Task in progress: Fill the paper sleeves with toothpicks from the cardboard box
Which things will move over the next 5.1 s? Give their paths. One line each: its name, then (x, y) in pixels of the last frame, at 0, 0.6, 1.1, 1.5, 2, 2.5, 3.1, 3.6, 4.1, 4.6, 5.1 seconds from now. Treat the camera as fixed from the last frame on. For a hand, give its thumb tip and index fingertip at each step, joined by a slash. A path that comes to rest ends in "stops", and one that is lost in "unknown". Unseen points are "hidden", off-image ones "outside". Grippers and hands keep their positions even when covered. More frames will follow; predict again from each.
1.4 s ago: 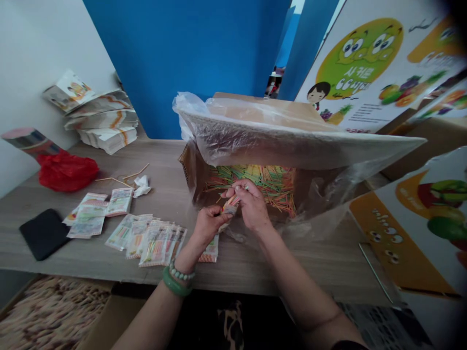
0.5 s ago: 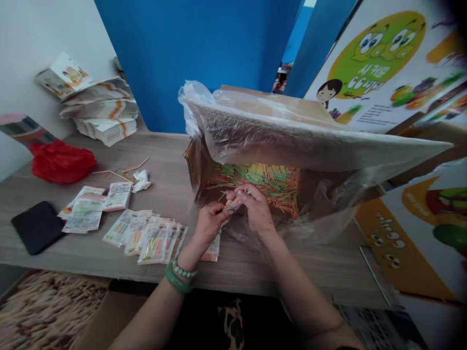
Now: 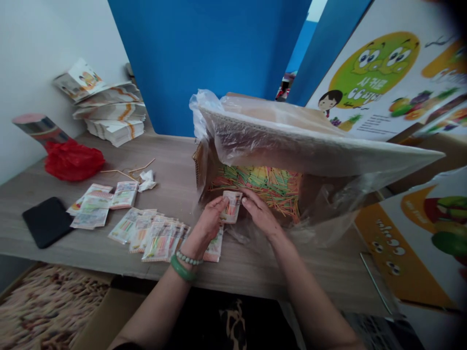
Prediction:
small printed paper sleeve: (231, 206) (183, 224) (157, 224) (155, 236) stops
small printed paper sleeve: hidden (209, 236) (209, 236) (217, 231) (235, 236) (250, 240) (232, 211) (238, 206) (223, 196) (234, 207) (232, 215)
bunch of colored toothpicks: hidden hidden hidden hidden hidden (277, 193) (243, 194) (245, 195) (246, 196) (247, 197) (254, 195)
left hand: (232, 199)/(233, 200) (187, 226)/(186, 237) (177, 223)/(176, 216) (216, 231)/(212, 220) (256, 239)/(261, 243) (253, 241)/(260, 240) (233, 212)/(237, 211) (239, 204)/(241, 204) (222, 196)/(225, 196) (239, 203)/(239, 204) (235, 211)/(228, 216)
right hand: (238, 201)/(233, 195) (214, 239)/(215, 239) (221, 238)/(219, 233) (226, 233)/(219, 238) (272, 201)/(267, 196) (277, 196)/(272, 193) (237, 202)/(235, 195) (233, 207)/(228, 207) (243, 197)/(240, 194) (243, 198)/(241, 197) (257, 184)/(256, 185)

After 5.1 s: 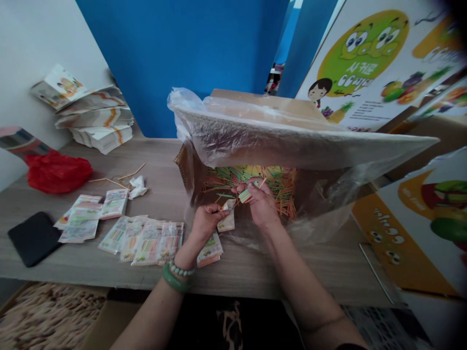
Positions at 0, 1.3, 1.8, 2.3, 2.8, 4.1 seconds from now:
small printed paper sleeve: (227, 216) (226, 206) (230, 197) (219, 218) (199, 268) hidden
small printed paper sleeve: hidden hidden hidden hidden (198, 238) (232, 241)
bunch of colored toothpicks: (246, 194) (229, 195) (240, 186) hidden hidden hidden
left hand: (230, 212)/(222, 218) (234, 198)/(233, 202) (230, 189)/(231, 188) (224, 219)/(225, 208) (200, 251)/(203, 258) (232, 243)/(227, 251)
right hand: (248, 184)/(249, 184) (227, 190)/(222, 191) (243, 188)/(241, 188) (233, 212)/(231, 214) (201, 257)/(206, 257) (264, 213)/(261, 216)

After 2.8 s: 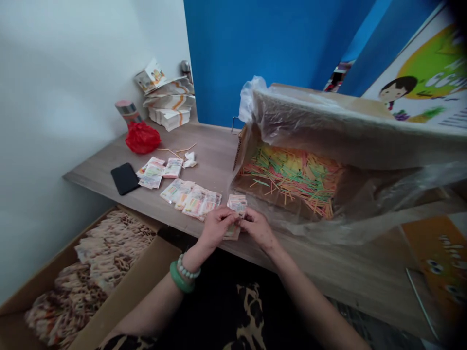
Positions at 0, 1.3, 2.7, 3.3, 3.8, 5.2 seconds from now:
small printed paper sleeve: (233, 227) hidden (232, 212) stops
small printed paper sleeve: (237, 204) (268, 211) (285, 235) (282, 215) (258, 235) (288, 188)
left hand: (237, 214)/(238, 221) (266, 214)/(260, 220) (282, 238)/(277, 237) (282, 217)/(278, 218) (264, 231)/(269, 233) (284, 189)/(287, 191)
right hand: (235, 221)/(238, 223) (300, 200)/(296, 202) (317, 197)/(318, 194) (292, 193)/(287, 191) (290, 191)/(287, 189) (276, 189)/(270, 186)

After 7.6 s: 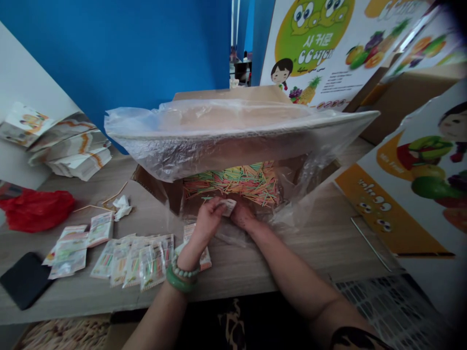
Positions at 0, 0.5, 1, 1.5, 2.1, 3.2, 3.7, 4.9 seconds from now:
small printed paper sleeve: (227, 207) (240, 240) (241, 245) (240, 247) (237, 218) (212, 233) (217, 236) (209, 230)
bunch of colored toothpicks: (233, 199) (236, 201) (233, 207) (225, 200) hidden (232, 203) (219, 218) hidden
left hand: (224, 205)/(227, 206) (236, 242)/(241, 248) (233, 246)/(239, 250) (232, 247)/(236, 253) (228, 220)/(239, 218) (219, 226)/(218, 226) (218, 232)/(211, 240) (208, 233)/(212, 221)
right hand: (226, 207)/(222, 206) (234, 203)/(233, 203) (232, 208)/(236, 210) (223, 203)/(224, 199) (225, 203)/(223, 205) (230, 195)/(232, 195) (220, 202)/(222, 204) (218, 230)/(222, 235)

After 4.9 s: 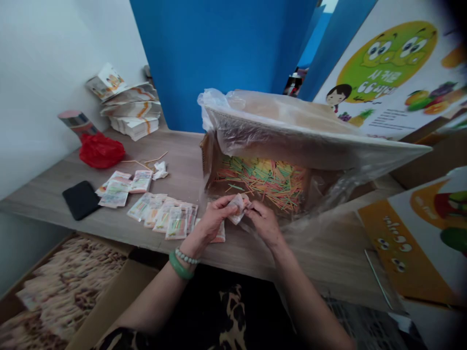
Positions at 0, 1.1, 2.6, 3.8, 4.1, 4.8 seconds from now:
small printed paper sleeve: (238, 207) (170, 203) (179, 217) stops
small printed paper sleeve: hidden (214, 222) (226, 209) (215, 213) (211, 211) (224, 213)
bunch of colored toothpicks: hidden hidden hidden hidden (233, 169) (242, 185)
left hand: (241, 207)/(243, 200) (171, 200)/(171, 206) (227, 207)/(224, 207) (217, 205)/(218, 208) (212, 203)/(214, 204) (226, 208)/(227, 210)
right hand: (246, 209)/(247, 215) (187, 239)/(180, 231) (229, 217)/(227, 215) (224, 173)/(221, 176) (231, 171)/(230, 170) (242, 187)/(240, 188)

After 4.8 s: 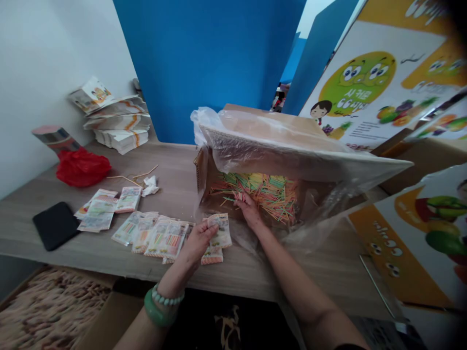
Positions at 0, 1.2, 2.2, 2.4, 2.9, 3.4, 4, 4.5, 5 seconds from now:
small printed paper sleeve: (220, 230) (222, 219) (223, 226) (224, 227) (226, 227) (224, 225) (220, 231) (167, 235) (152, 233)
bunch of colored toothpicks: (236, 198) (232, 201) (231, 208) (228, 209) (229, 209) (226, 213) hidden hidden hidden
left hand: (223, 226)/(223, 227) (227, 214)/(225, 218) unknown
right hand: (236, 201)/(235, 202) (235, 202)/(233, 207) (236, 194)/(238, 196) (232, 198)/(236, 198) (235, 198)/(235, 199) (227, 204)/(228, 210) (223, 226)/(217, 214) (231, 243)/(221, 242) (227, 246)/(219, 243)

